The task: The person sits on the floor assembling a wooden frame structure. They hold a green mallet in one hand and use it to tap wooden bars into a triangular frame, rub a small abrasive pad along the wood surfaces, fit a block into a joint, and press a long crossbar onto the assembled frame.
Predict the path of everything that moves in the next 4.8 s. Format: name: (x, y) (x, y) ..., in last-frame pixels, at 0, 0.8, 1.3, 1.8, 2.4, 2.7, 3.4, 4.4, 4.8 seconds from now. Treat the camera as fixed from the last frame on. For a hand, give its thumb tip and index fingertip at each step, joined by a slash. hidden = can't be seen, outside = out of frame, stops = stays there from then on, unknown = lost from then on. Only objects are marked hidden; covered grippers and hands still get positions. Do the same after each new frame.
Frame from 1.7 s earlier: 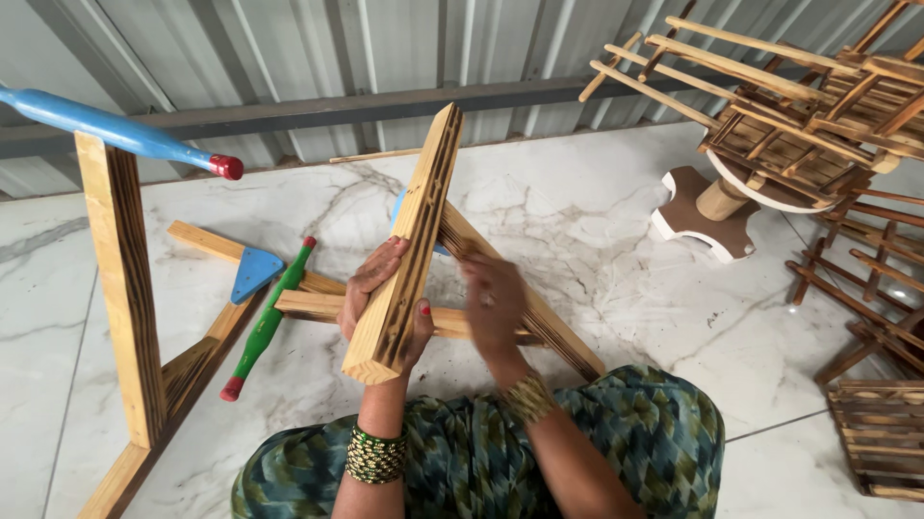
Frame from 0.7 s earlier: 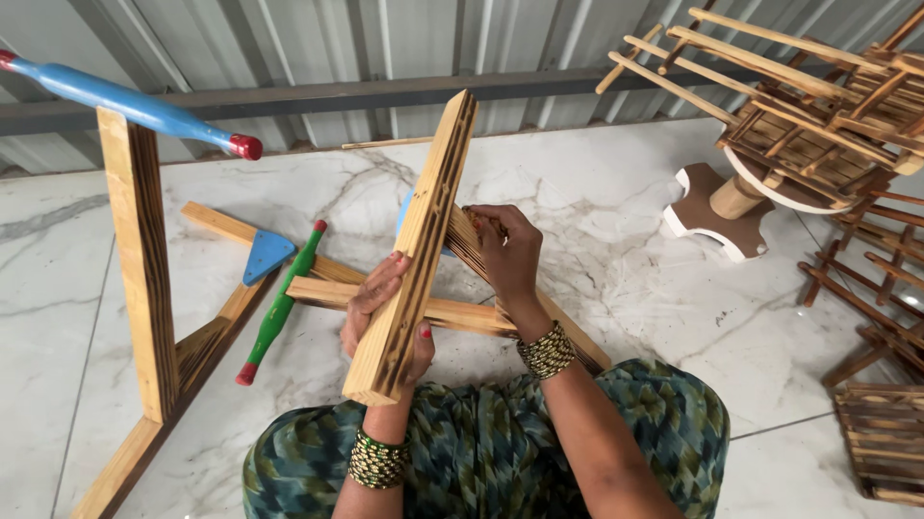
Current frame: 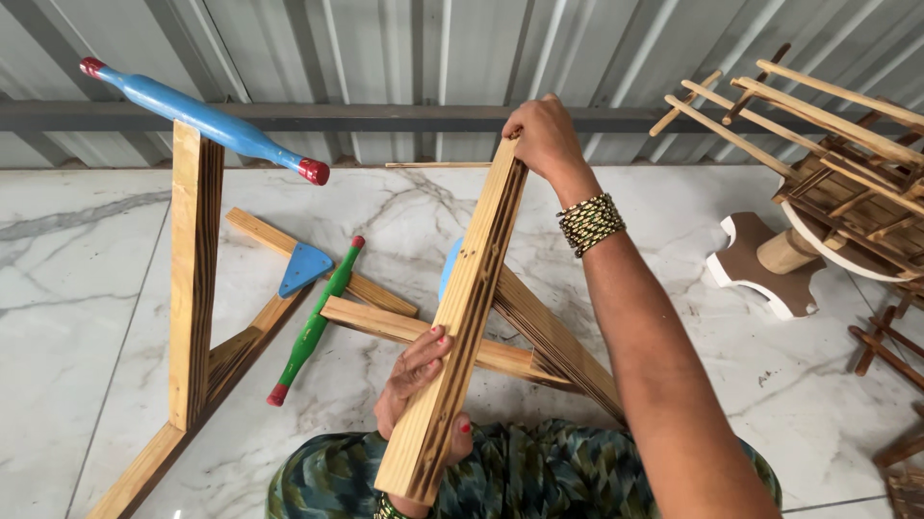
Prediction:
wooden walker frame with green handle: (471, 285) (477, 279) (470, 284) (470, 276) (465, 279) (471, 270) (490, 240) (489, 244) (483, 256)
small orange rag: (515, 190) (511, 127) hidden hidden hidden (517, 263) (524, 298) (542, 258) (586, 327)
left hand: (464, 406)/(434, 358) (465, 425)/(434, 375) (463, 401)/(433, 358) (457, 377)/(426, 332) (455, 364)/(424, 322) (465, 348)/(433, 308) (502, 271)/(470, 247) (491, 312)/(458, 283) (483, 332)/(451, 297)
right hand: (520, 139)/(508, 134) (521, 123)/(500, 123) (524, 231)/(512, 217) (565, 334)/(563, 308) (605, 380)/(606, 378) (518, 295)/(514, 290) (533, 319)/(529, 309) (563, 285)/(559, 280) (581, 278)/(573, 274)

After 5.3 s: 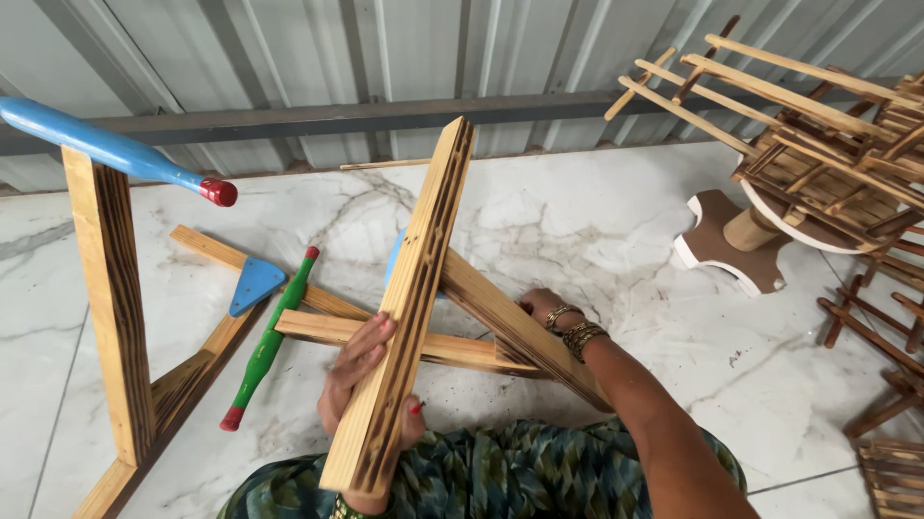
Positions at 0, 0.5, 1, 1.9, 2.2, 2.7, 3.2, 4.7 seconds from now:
wooden walker frame with green handle: (420, 271) (423, 268) (417, 281) (421, 275) (415, 264) (406, 236) (403, 247) (413, 306)
small orange rag: (514, 287) (460, 245) (398, 228) (536, 299) (545, 328) (523, 310) (681, 295) (746, 167)
left hand: (415, 387)/(379, 345) (425, 364)/(390, 326) (422, 374)/(389, 336) (456, 319)/(382, 287) (417, 288)/(373, 262) (302, 323)/(344, 228) (255, 309)/(340, 211) (269, 376)/(351, 267)
right hand: (514, 316)/(514, 311) (475, 247)/(472, 241) (433, 204)/(423, 204) (539, 316)/(539, 302) (538, 354)/(548, 326) (533, 340)/(531, 330) (684, 349)/(715, 309) (728, 228)/(729, 202)

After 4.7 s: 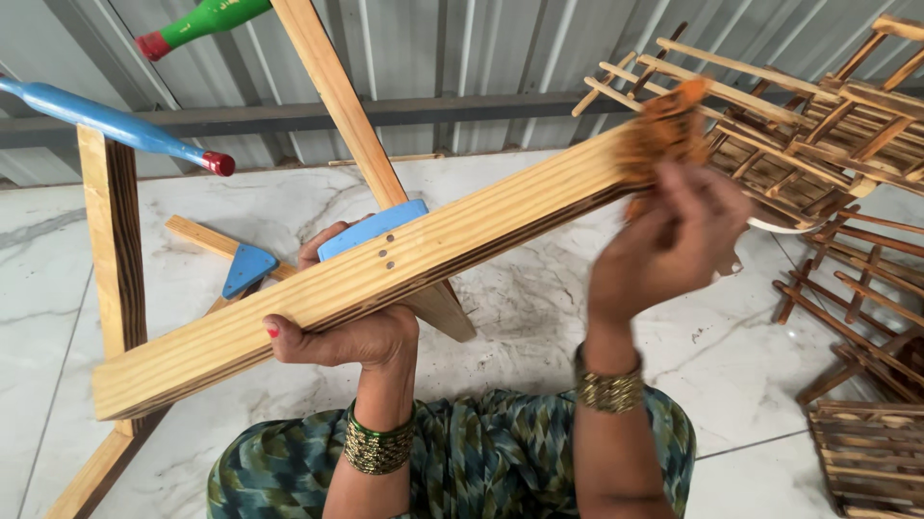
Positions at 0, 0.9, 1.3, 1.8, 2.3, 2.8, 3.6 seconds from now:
wooden walker frame with green handle: (390, 264) (335, 261) (337, 249) (323, 270) (341, 291) (356, 296) (375, 340)
small orange rag: (666, 137) (636, 203) (517, 268) (454, 304) (461, 324) (476, 328) hidden
left hand: (262, 317)/(335, 231) (202, 296)/(289, 223) (211, 284)/(292, 217) (194, 302)/(265, 242) (212, 322)/(284, 252) (225, 327)/(300, 256) (240, 376)/(335, 293)
right hand: (655, 190)/(655, 168) (646, 227)/(651, 201) (449, 281)/(427, 270) (464, 316)/(456, 309) (465, 324)/(461, 318) (479, 332)/(475, 325) (482, 328)/(478, 332)

